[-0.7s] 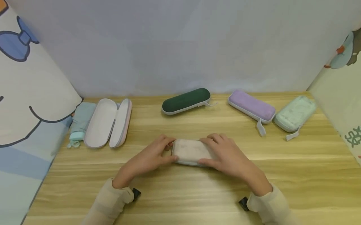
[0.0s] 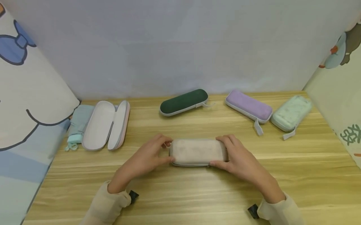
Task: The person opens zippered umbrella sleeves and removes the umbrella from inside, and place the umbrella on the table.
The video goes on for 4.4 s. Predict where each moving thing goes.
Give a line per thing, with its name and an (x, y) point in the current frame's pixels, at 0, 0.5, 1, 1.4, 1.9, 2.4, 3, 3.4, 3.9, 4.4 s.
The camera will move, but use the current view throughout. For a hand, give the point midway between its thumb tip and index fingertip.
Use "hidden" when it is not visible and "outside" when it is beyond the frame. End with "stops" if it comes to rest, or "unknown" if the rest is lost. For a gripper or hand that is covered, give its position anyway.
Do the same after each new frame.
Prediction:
beige zippered umbrella case: (199, 153) (200, 156) (201, 163) (201, 165) (202, 167) (203, 167) (199, 165) (197, 165) (197, 165) (194, 166)
folded cream umbrella: hidden (196, 147) (197, 154) (197, 153) (197, 154) (199, 154) (176, 140) (149, 133) (142, 134) (143, 133)
left hand: (172, 148) (172, 155) (178, 150) (188, 151) (192, 154) (194, 155) (174, 142) (149, 132) (144, 134) (149, 136)
right hand: (210, 148) (215, 151) (218, 164) (220, 165) (221, 164) (223, 164) (221, 163) (221, 158) (220, 156) (218, 153)

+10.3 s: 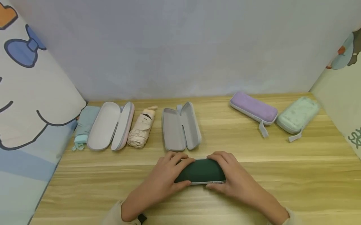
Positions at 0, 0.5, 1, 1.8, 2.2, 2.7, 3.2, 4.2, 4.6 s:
right hand: (203, 168) (224, 159) (221, 173) (218, 176) (221, 174) (223, 172) (228, 169) stops

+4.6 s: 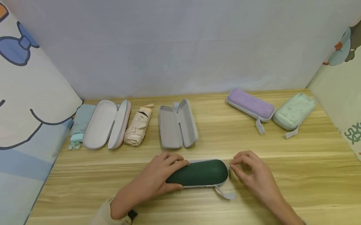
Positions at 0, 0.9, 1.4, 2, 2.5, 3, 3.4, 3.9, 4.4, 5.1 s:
dark green zippered umbrella case: (197, 174) (198, 177) (198, 177) (198, 177) (198, 177) (197, 182) (191, 189) (189, 187) stops
left hand: (184, 172) (186, 174) (186, 175) (186, 175) (185, 176) (183, 175) (177, 171) (176, 174) stops
right hand: (226, 164) (217, 157) (210, 156) (195, 155) (191, 156) (193, 159) (195, 165) (192, 165) (185, 158) (178, 152)

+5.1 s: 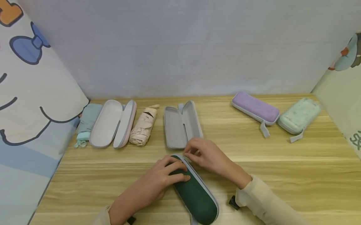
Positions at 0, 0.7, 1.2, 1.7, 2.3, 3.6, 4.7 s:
dark green zippered umbrella case: (192, 189) (192, 189) (177, 192) (170, 191) (169, 188) (173, 187) (171, 185)
left hand: (181, 176) (188, 184) (184, 189) (180, 195) (176, 176) (181, 186) (181, 186)
right hand: (183, 152) (183, 152) (190, 157) (195, 162) (197, 164) (195, 156) (182, 160)

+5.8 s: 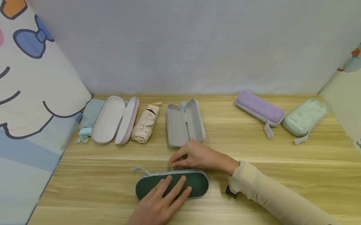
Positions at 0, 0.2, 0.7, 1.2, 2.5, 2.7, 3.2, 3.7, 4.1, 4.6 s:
left hand: (185, 193) (187, 197) (185, 193) (184, 190) (179, 183) (179, 181) (175, 168) (162, 156) (168, 165) (179, 179)
right hand: (170, 163) (167, 164) (162, 164) (162, 164) (190, 174) (189, 172) (197, 162) (195, 167) (192, 166) (192, 161)

